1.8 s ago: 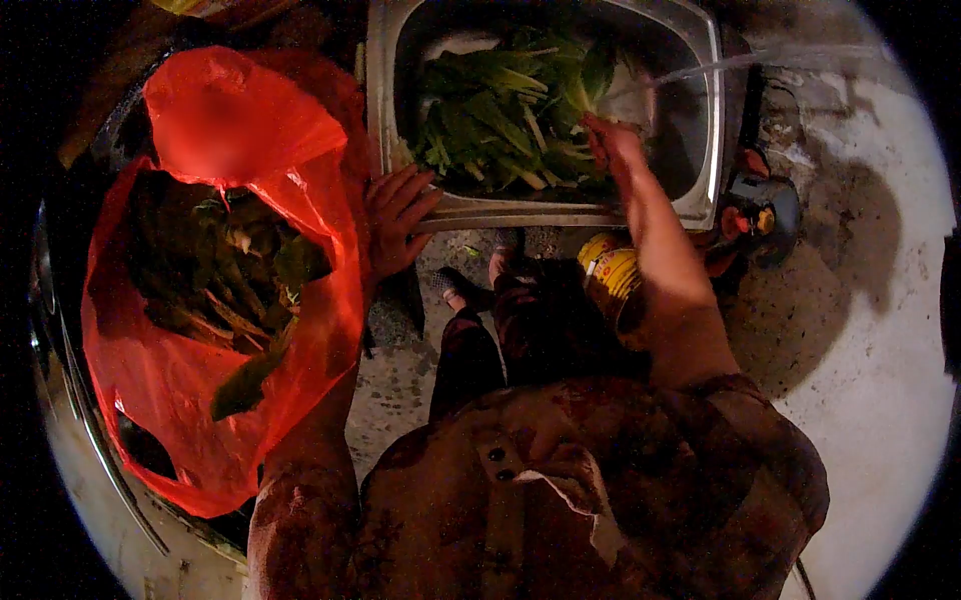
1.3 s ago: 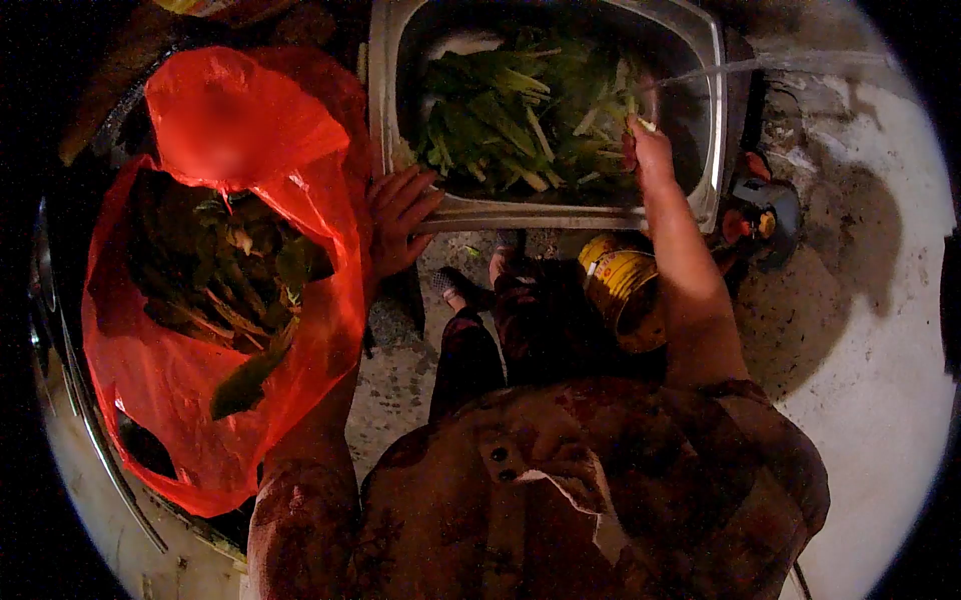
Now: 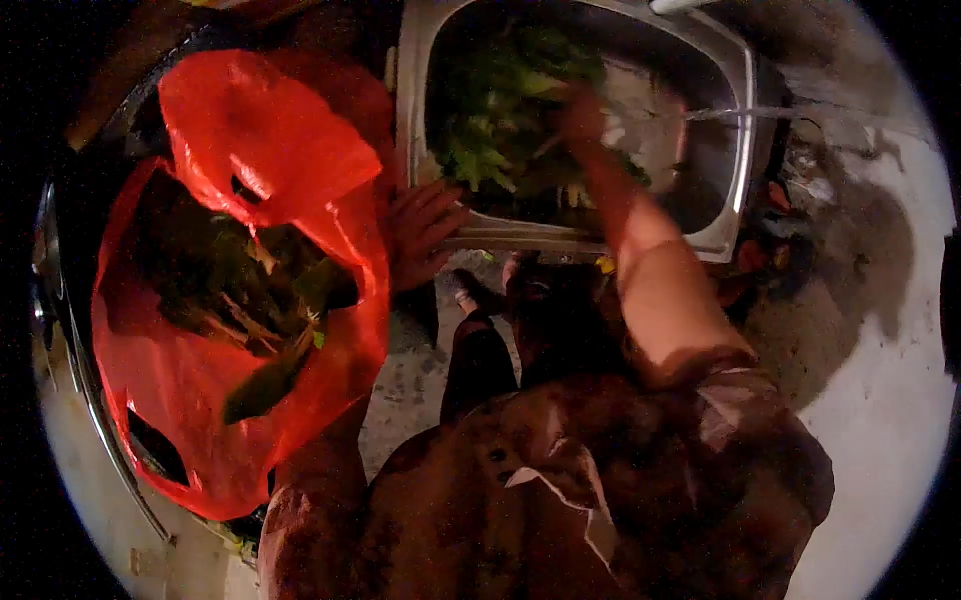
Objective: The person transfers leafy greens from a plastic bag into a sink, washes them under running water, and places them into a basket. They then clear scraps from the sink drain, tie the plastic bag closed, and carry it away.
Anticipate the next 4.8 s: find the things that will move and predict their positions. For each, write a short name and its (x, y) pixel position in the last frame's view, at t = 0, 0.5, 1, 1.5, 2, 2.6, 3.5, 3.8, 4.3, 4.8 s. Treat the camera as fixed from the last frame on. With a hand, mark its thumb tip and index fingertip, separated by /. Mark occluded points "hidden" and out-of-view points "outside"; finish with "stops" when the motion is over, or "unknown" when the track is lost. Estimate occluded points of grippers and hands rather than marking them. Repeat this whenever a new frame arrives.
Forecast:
bunch of leafy greens: (518, 108) (547, 120) (540, 123) (531, 123) (529, 143) (551, 150) (569, 147) (569, 146) (559, 146) (520, 132)
right hand: (553, 109)/(566, 86) (575, 130)/(605, 115) (593, 116)/(618, 81) (564, 144)/(577, 109) (499, 155)/(511, 127) (590, 144)/(606, 119) (639, 155)/(657, 136) (642, 160)/(653, 134) (644, 151)/(661, 137) (509, 175)/(509, 128)

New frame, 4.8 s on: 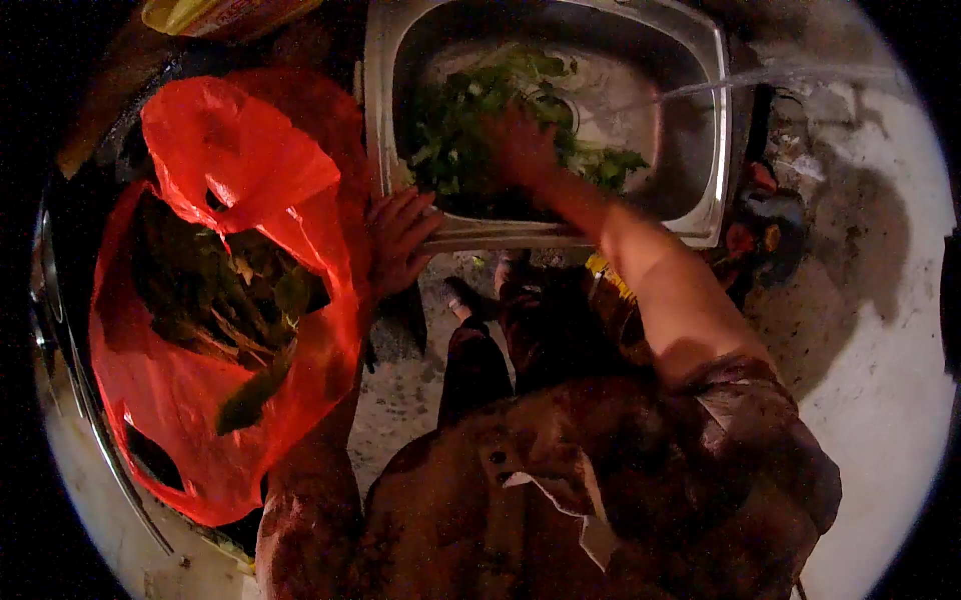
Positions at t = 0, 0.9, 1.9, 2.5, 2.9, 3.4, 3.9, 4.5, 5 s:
bunch of leafy greens: (493, 123) (661, 137) (676, 481) hidden hidden hidden hidden hidden hidden
bunch of leafy greens: hidden (514, 117) (514, 117) (514, 117) (530, 138) (498, 121) (534, 124) (552, 121) (543, 105)
left hand: (424, 252)/(437, 218) (425, 244)/(432, 215) (442, 257)/(446, 219) (427, 235)/(428, 200) (436, 239)/(449, 208) (428, 249)/(444, 210) (436, 247)/(448, 213) (436, 239)/(454, 201) (441, 227)/(447, 194)
right hand: (487, 167)/(481, 120) (678, 140)/(668, 130) (656, 474)/(658, 476) (678, 387)/(695, 382) (611, 127)/(632, 108) (586, 83)/(599, 73) (520, 154)/(511, 117) (557, 113)/(577, 96) (417, 160)/(413, 133)

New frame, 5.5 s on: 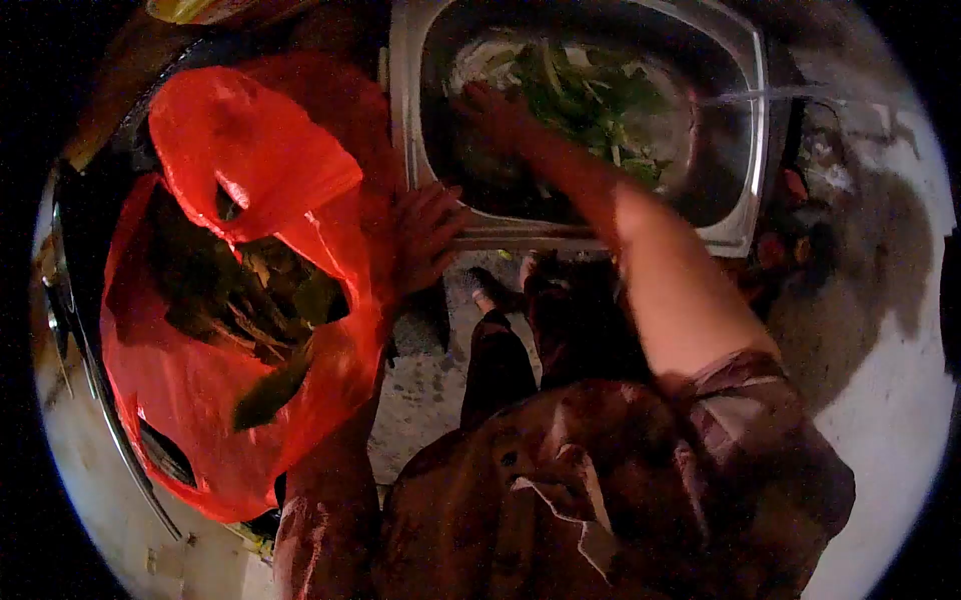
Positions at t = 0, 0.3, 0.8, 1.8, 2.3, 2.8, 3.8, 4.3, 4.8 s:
bunch of leafy greens: (563, 108) (612, 119) (595, 124) (576, 123) (567, 118) (522, 122) (697, 178) (691, 468) (650, 442)
left hand: (454, 247)/(465, 213) (458, 241)/(469, 207) (452, 246)/(470, 209) (456, 243)/(468, 208) (454, 243)/(469, 208) (452, 247)/(468, 210) (451, 233)/(460, 202) (435, 199)/(426, 170) (448, 244)/(448, 211)
right hand: (478, 136)/(462, 103) (630, 116)/(655, 93) (648, 104)/(671, 86) (629, 139)/(659, 105) (656, 94)/(681, 82) (518, 172)/(492, 131) (741, 186)/(729, 172) (715, 502)/(714, 484) (637, 434)/(648, 449)

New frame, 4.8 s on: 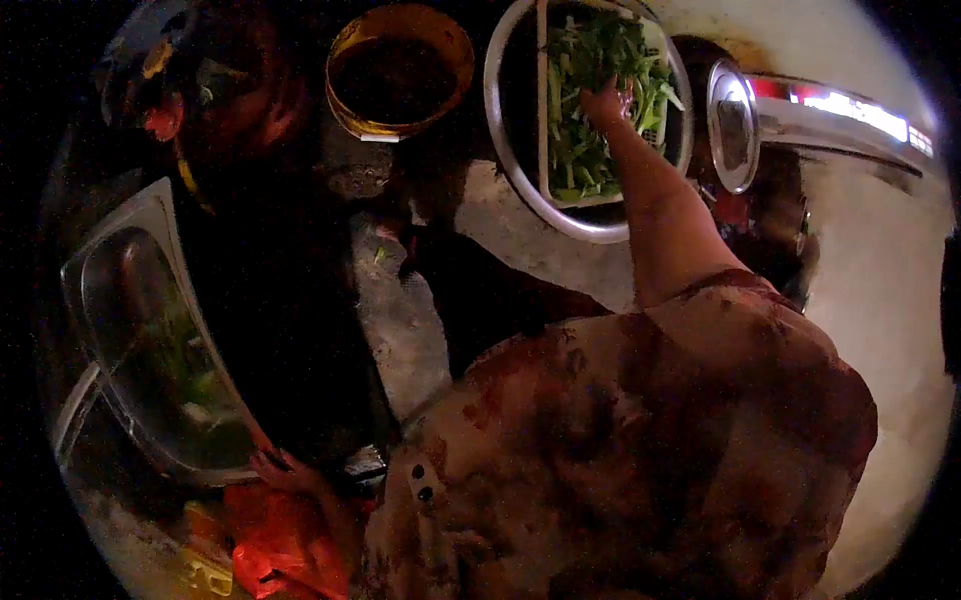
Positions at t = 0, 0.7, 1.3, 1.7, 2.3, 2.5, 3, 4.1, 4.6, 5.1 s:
bunch of leafy greens: (188, 375) (188, 375) (197, 389) (205, 427) (182, 345) (190, 343) (212, 356) (243, 170) (605, 50) hidden
left hand: (277, 451)/(258, 454) (282, 450)/(262, 453) (287, 452)/(260, 456) (295, 449)/(266, 453) (292, 450)/(265, 450) (294, 450)/(266, 453) (294, 442)/(266, 444) (288, 460)/(269, 460) stops
right hand: (580, 91)/(613, 71) (146, 339)/(128, 339) (185, 315)/(171, 296) (208, 413)/(190, 404) (159, 279)/(140, 274) (215, 295)/(199, 293) (235, 302)/(221, 281) (273, 40)/(259, 67) (621, 42)/(635, 32) (581, 26)/(588, 13)

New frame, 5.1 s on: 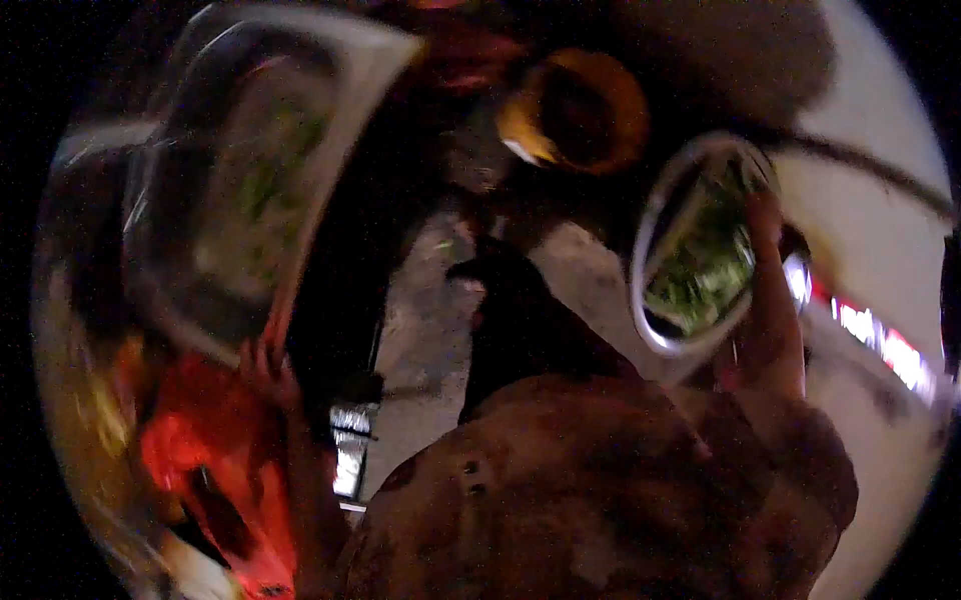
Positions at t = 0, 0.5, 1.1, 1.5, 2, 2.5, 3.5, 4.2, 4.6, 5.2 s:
small handful of green leaves: (273, 172) (273, 172) (273, 172) (273, 172) (308, 157) (285, 168) (288, 227) (414, 10) (750, 176) hidden
left hand: (283, 352)/(259, 339) (300, 336)/(276, 324) (297, 349)/(269, 336) (297, 340)/(264, 331) (304, 338)/(276, 326) (299, 344)/(269, 327) (293, 333)/(263, 320) (281, 329)/(261, 319) stops

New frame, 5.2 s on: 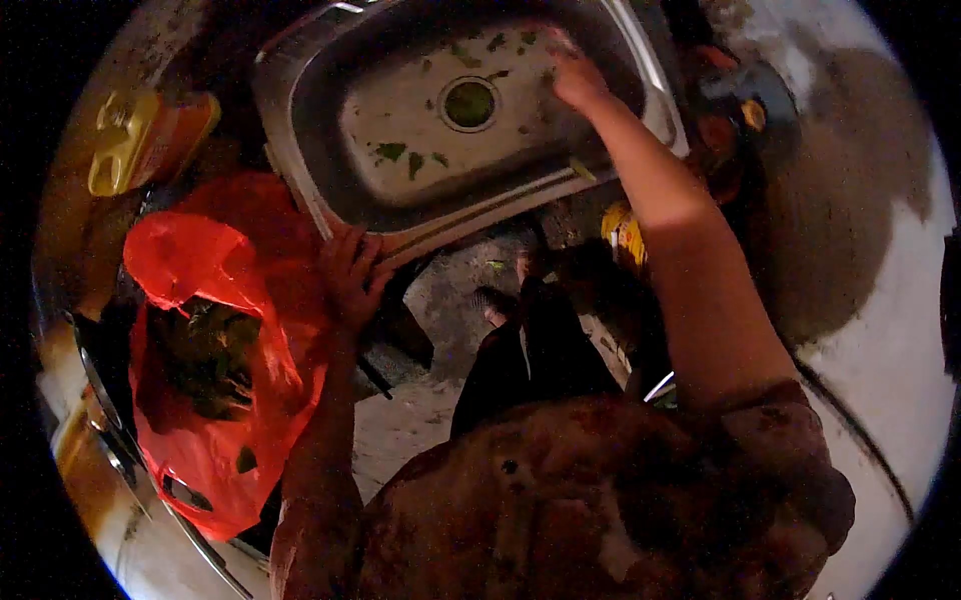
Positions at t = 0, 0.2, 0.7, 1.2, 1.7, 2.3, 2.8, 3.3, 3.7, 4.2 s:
leaf scraps: (470, 103) (470, 103) (470, 103) (470, 103) (470, 103) (491, 107) (477, 101) (469, 103) (470, 100) (407, 94)
right hand: (557, 72)/(556, 59) (548, 114)/(550, 105) (580, 167)/(570, 153) (485, 55)/(492, 43) (542, 58)/(538, 45) (531, 127)/(533, 113) (502, 72)/(498, 60) (409, 150)/(399, 134) (509, 93)/(504, 80) (390, 105)/(384, 97)

